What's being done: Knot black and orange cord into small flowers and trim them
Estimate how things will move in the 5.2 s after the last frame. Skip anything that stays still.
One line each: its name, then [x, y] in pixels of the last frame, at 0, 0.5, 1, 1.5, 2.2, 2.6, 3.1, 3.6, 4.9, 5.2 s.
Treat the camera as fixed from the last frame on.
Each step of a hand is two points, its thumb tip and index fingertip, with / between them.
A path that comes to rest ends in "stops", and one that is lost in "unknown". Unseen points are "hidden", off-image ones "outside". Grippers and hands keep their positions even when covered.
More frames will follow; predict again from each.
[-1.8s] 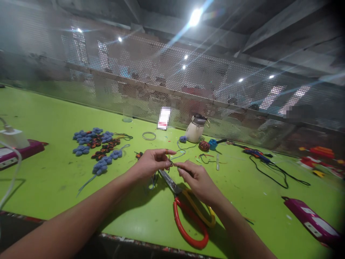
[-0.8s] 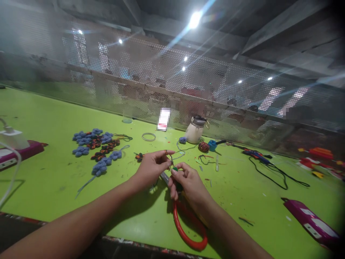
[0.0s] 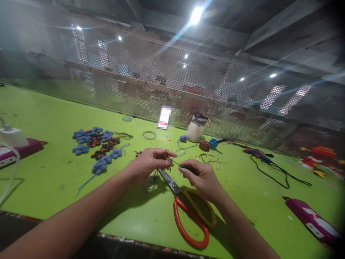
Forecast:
crochet hook with dark green handle: [183, 167] [182, 167] [181, 167] [180, 169] [179, 170] [180, 170] [186, 171] [188, 175] [182, 168] [182, 167]
black and orange cord: [169, 161] [167, 158] [168, 159] [167, 159] [166, 159] [166, 161] [167, 163] [168, 169] [168, 162] [168, 161]
left hand: [173, 164]/[177, 156] [171, 161]/[176, 157] [172, 162]/[174, 156] [172, 161]/[175, 155] [172, 161]/[173, 156] [170, 165]/[174, 158] [169, 169]/[175, 162] [169, 173]/[175, 169] [177, 174]/[168, 141] [169, 166]/[173, 148]
right hand: [181, 170]/[179, 170] [178, 169]/[178, 173] [178, 170]/[180, 175] [177, 171]/[180, 178] [177, 172]/[175, 177] [177, 174]/[175, 178] [185, 173]/[179, 172] [188, 176]/[180, 174] [180, 172]/[173, 163] [181, 171]/[174, 163]

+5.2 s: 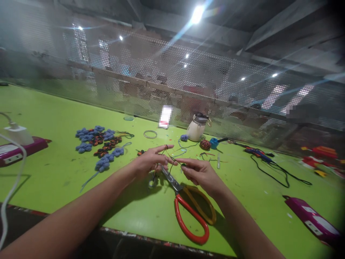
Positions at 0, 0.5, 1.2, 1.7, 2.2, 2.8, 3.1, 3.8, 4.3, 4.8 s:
crochet hook with dark green handle: [183, 165] [181, 166] [180, 166] [179, 163] [190, 163] [191, 166] [185, 165] [181, 168] [187, 162] [183, 161]
left hand: [170, 163]/[174, 147] [177, 163]/[177, 149] [173, 164]/[174, 141] [176, 159]/[171, 142] [176, 159]/[172, 142] [174, 162]/[175, 148] [177, 164]/[178, 153] [177, 162]/[180, 148] [172, 156]/[175, 143] [172, 159]/[168, 158]
right hand: [182, 169]/[175, 161] [179, 170]/[172, 161] [176, 169]/[172, 163] [178, 164]/[176, 164] [189, 166]/[183, 162] [190, 169]/[184, 167] [185, 168]/[181, 168] [180, 162]/[177, 163] [186, 165]/[182, 162] [183, 162]/[180, 164]

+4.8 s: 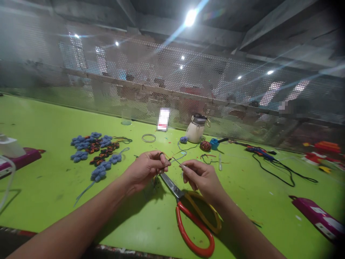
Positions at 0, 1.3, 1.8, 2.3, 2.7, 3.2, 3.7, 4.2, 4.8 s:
crochet hook with dark green handle: [183, 166] [183, 167] [181, 170] [180, 171] [180, 178] [186, 170] [190, 170] [184, 169] [182, 175]
black and orange cord: [169, 160] [174, 164] [172, 165] [171, 166] [173, 166] [173, 164] [171, 164] [173, 165] [176, 165]
left hand: [170, 165]/[166, 165] [172, 165]/[171, 146] [178, 168]/[167, 141] [177, 171]/[165, 140] [177, 168]/[167, 139] [177, 168]/[166, 141] [175, 167]/[168, 141] [177, 169]/[176, 149] [179, 170]/[176, 146]
right hand: [183, 168]/[180, 169] [182, 169]/[176, 162] [179, 171]/[173, 164] [179, 173]/[171, 168] [177, 169]/[173, 165] [184, 172]/[178, 168] [189, 173]/[181, 169] [184, 172]/[178, 173] [180, 167]/[177, 169]

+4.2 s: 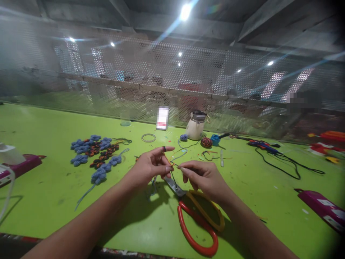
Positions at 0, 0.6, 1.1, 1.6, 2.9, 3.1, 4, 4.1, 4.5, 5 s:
crochet hook with dark green handle: [184, 168] [181, 174] [186, 167] [183, 166] [180, 174] [181, 175] [187, 167] stops
left hand: [175, 169]/[174, 148] [178, 169]/[175, 144] [170, 164]/[171, 141] [174, 169]/[179, 154] [177, 173]/[182, 151] [177, 172]/[181, 149] [168, 167]/[174, 146] [169, 168]/[175, 146] [173, 175]/[178, 147] [167, 164]/[179, 150]

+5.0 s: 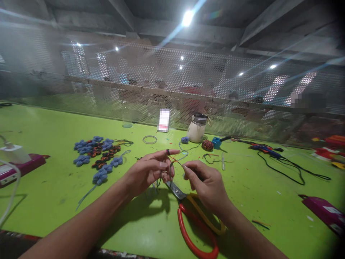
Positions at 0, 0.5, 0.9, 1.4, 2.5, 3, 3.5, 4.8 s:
crochet hook with dark green handle: [186, 168] [185, 169] [188, 171] [182, 170] [186, 175] [182, 177] [183, 176] [184, 172]
left hand: [168, 166]/[180, 152] [173, 168]/[179, 151] [169, 167]/[179, 150] [170, 172]/[181, 161] [173, 164]/[176, 153] [173, 164]/[174, 152] [175, 173]/[171, 147] [171, 170]/[171, 150]
right hand: [185, 169]/[182, 171] [184, 170]/[182, 173] [187, 173]/[182, 175] [181, 171]/[181, 175] [183, 168]/[178, 161] [179, 171]/[173, 164] [179, 170]/[175, 163] [184, 174]/[176, 167]

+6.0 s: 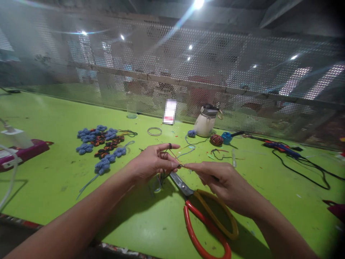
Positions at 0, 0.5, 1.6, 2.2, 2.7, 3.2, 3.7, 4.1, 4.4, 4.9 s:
crochet hook with dark green handle: [196, 170] [196, 170] [195, 170] [195, 170] [187, 174] [191, 166] [193, 168] [190, 166] [192, 163] [195, 165]
black and orange cord: [178, 165] [179, 165] [180, 165] [181, 164] [179, 161] [179, 161] [177, 160] [177, 161] [179, 158] [181, 157]
left hand: [180, 166]/[180, 148] [181, 169]/[179, 146] [183, 170]/[181, 145] [184, 166]/[180, 145] [177, 163]/[184, 144] [183, 165]/[179, 144] [179, 163]/[181, 145] [178, 164]/[183, 152] [179, 164]/[183, 153] [181, 166]/[177, 163]
right hand: [203, 176]/[183, 165] [203, 176]/[182, 166] [200, 176]/[182, 167] [195, 172]/[181, 165] [183, 167]/[181, 164] [191, 169]/[182, 163] [199, 173]/[181, 163] [196, 173]/[182, 162] [194, 166]/[184, 157] [193, 162]/[185, 150]

